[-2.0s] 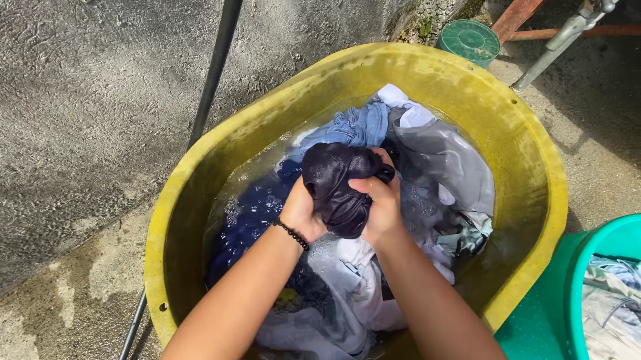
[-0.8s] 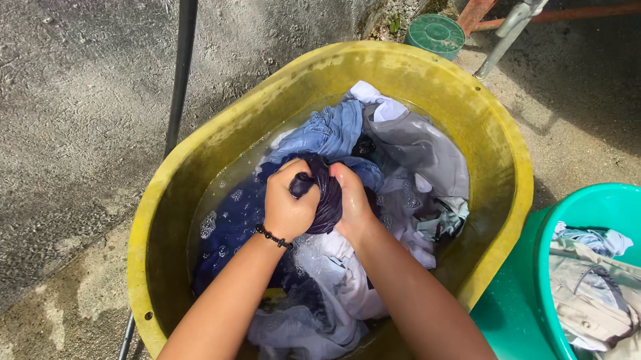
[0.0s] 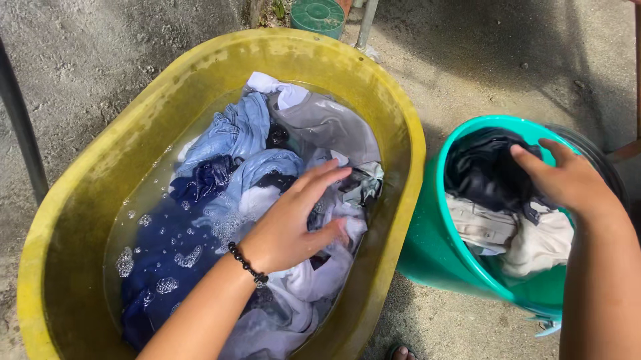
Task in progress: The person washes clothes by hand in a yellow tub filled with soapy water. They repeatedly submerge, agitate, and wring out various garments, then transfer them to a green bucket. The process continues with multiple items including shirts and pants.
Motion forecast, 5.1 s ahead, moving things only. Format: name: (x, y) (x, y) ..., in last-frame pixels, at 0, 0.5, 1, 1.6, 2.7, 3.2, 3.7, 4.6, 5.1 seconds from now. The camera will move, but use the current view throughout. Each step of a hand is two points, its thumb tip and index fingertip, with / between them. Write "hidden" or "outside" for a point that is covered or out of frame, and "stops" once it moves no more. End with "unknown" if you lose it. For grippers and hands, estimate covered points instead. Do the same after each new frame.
peach and grey underwear bundle: (335, 228) (335, 228) (295, 222) (242, 251) (151, 182) (156, 215) (170, 224) (348, 202) (478, 247)
white garment with pale blue labels: (290, 250) (283, 222) (273, 225) (254, 209) stops
left hand: (344, 223)/(348, 167) (263, 258)/(274, 216) (278, 251)/(272, 201) (219, 229)/(211, 192) (185, 200)/(210, 175) (130, 194)/(133, 172) (157, 206)/(180, 201) (319, 161)/(359, 186) (377, 219)/(385, 196)
right hand: (519, 140)/(545, 123) (327, 194)/(326, 184) (302, 210)/(305, 208) (236, 169)/(222, 142) (162, 177)/(156, 141) (210, 186)/(191, 192) (138, 240)/(155, 220) (340, 190)/(358, 183) (473, 256)/(442, 233)

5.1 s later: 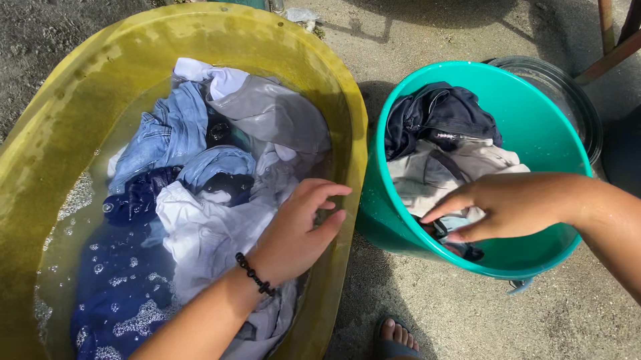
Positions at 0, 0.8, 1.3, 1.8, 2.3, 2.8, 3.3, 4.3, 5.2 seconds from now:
white garment with pale blue labels: (208, 228) (193, 265) (158, 249) (159, 249) (32, 230) (110, 247) outside outside outside
left hand: (343, 221)/(348, 195) (155, 289)/(165, 271) (98, 268)/(74, 266) (129, 283)/(126, 270) (154, 269)/(88, 224) (8, 260)/outside outside outside outside
right hand: (446, 243)/(414, 222) (222, 262)/(206, 241) (212, 191)/(227, 173) (167, 284)/(140, 243) (47, 228)/(45, 197) (178, 227)/(125, 164) (78, 186)/(93, 132) (35, 289)/outside (103, 286)/(94, 231)

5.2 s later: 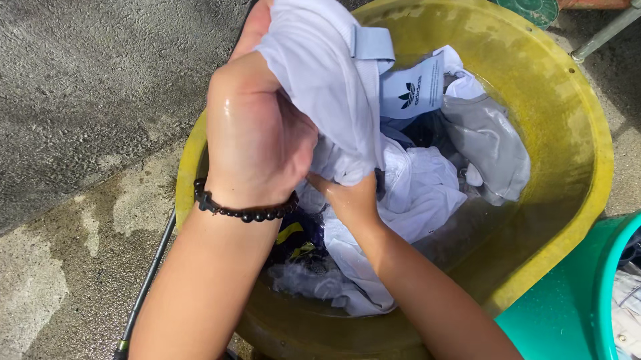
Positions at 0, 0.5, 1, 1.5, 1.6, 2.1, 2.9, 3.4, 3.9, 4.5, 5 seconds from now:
white garment with pale blue labels: (330, 90) (388, 140) (317, 122) (259, 80) (281, 81) (304, 143) (365, 148) (381, 135) (373, 164) (362, 172) (463, 211)
dark navy-black garment: hidden hidden hidden (358, 183) (366, 171) (401, 182) (438, 191) stops
left hand: (290, 50)/(300, 21) (332, 118)/(361, 126) (238, 54)/(270, 43) (171, 42)/(199, 6) (206, 52)/(224, 15) (282, 99)/(298, 61) (327, 116)/(361, 113) (355, 123)/(343, 85) (397, 167)/(382, 150) (377, 168)/(365, 153) (440, 217)/(428, 184)
right hand: (310, 178)/(333, 136) (407, 137)/(441, 97) (365, 191)/(383, 99) (365, 173)/(369, 148) (399, 157)/(402, 140) (416, 170)/(439, 133) (396, 147)/(385, 116) (391, 137)/(407, 105) (407, 136)/(378, 129) (382, 148)/(351, 156) (486, 199)/(478, 181)

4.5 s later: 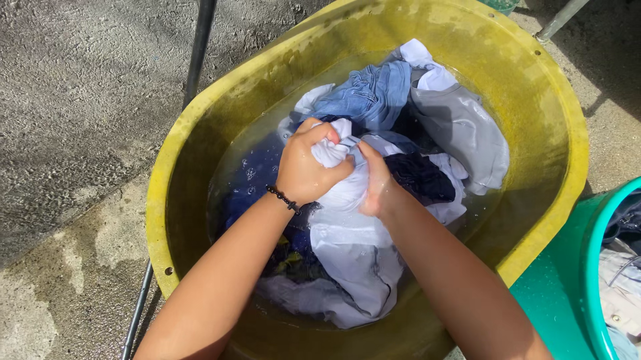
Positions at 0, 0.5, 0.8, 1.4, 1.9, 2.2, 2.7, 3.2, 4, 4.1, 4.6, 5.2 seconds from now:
white garment with pale blue labels: (339, 165) (460, 202) outside outside stops
navy garment with yellow stripes: (255, 205) (255, 205) (255, 205) (255, 205) (257, 207) (267, 218) (282, 196) (298, 198) (303, 174) (302, 176) (246, 144) (216, 171)
white shirt with dark piping: (351, 262) (351, 262) (351, 262) (351, 262) (354, 258) (368, 237) (320, 301) stops
left hand: (349, 161)/(335, 146) (417, 207)/(403, 173) (568, 231)/(579, 180) (388, 249)/(421, 226) (275, 247)/(308, 224) (242, 172)/(254, 153) (293, 198)/(301, 164) (255, 153)/(272, 135) (327, 181)/(301, 139) (314, 161)/(300, 128) outside (108, 54)/(86, 27)
right hand: (356, 139)/(326, 149) (461, 185)/(454, 166) outside (616, 279)/(636, 232) (357, 244)/(347, 216) (432, 192)/(420, 185) (307, 208)/(311, 180) (396, 190)/(375, 170) (367, 142)/(361, 127) (362, 140)/(359, 123) (294, 231)/(328, 159) (308, 151)/(306, 135)

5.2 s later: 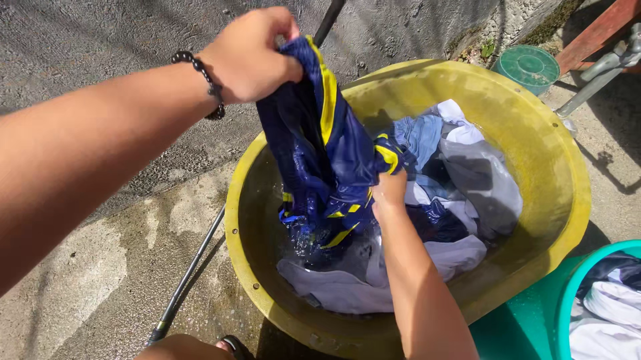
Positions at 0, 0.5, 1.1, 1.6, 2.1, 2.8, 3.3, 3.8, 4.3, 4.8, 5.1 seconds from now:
navy garment with yellow stripes: (325, 155) (395, 130) (363, 153) (442, 147) (381, 175) (389, 166) (382, 167) (378, 128) (388, 169) (431, 169) outside
left hand: (297, 73)/(284, 57) (393, 200)/(334, 144) (338, 139)/(361, 131) (349, 159)/(372, 148) (349, 154)/(368, 158) (363, 145)/(380, 137) (347, 134)/(369, 133) (324, 109)/(354, 98) (371, 143)/(374, 132) (410, 138)/(423, 136) (629, 259)/(615, 219)
right hand: (374, 163)/(374, 152) (409, 106)/(427, 86) (408, 177)/(390, 167) (482, 148)/(474, 130) (410, 171)/(395, 162) (435, 154)/(413, 148) (436, 147)/(409, 145) (438, 151)/(393, 135) (422, 154)/(420, 150) (484, 158)/(479, 150) outside

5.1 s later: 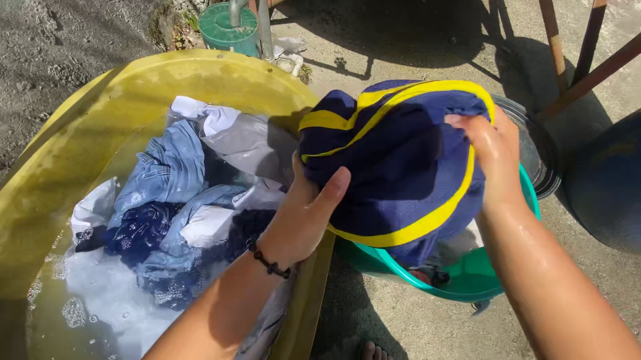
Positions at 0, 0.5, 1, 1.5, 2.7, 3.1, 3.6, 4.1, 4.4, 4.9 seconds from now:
navy garment with yellow stripes: (399, 165) (292, 226) stops
navy blue garment: (142, 230) (142, 230) (142, 230) (142, 230) (133, 166) (92, 245) (116, 264) (174, 263) (202, 265) (174, 214)
dark navy-black garment: (248, 232) (248, 232) (239, 243) (158, 223) (174, 269) stops
white shirt with dark piping: (170, 320) (170, 320) (246, 311) (193, 318) (187, 346) stops
left hand: (344, 177)/(328, 138) (309, 218)/(303, 188) (227, 308)/(245, 292) (204, 249)/(172, 218) (65, 246)/(67, 222) (37, 256)/(65, 239) (108, 262)/(59, 261) (151, 271)/(115, 270) (186, 278)/(164, 263) (129, 248)/(114, 219)
right hand: (455, 136)/(444, 124) (475, 226)/(471, 182) (266, 241)/(245, 214) (167, 194)/(160, 187) (147, 186)/(141, 149) (81, 274)/(68, 177) (131, 229)/(116, 241) (162, 227)/(154, 238) (201, 238)/(191, 239) (187, 192)/(189, 180)

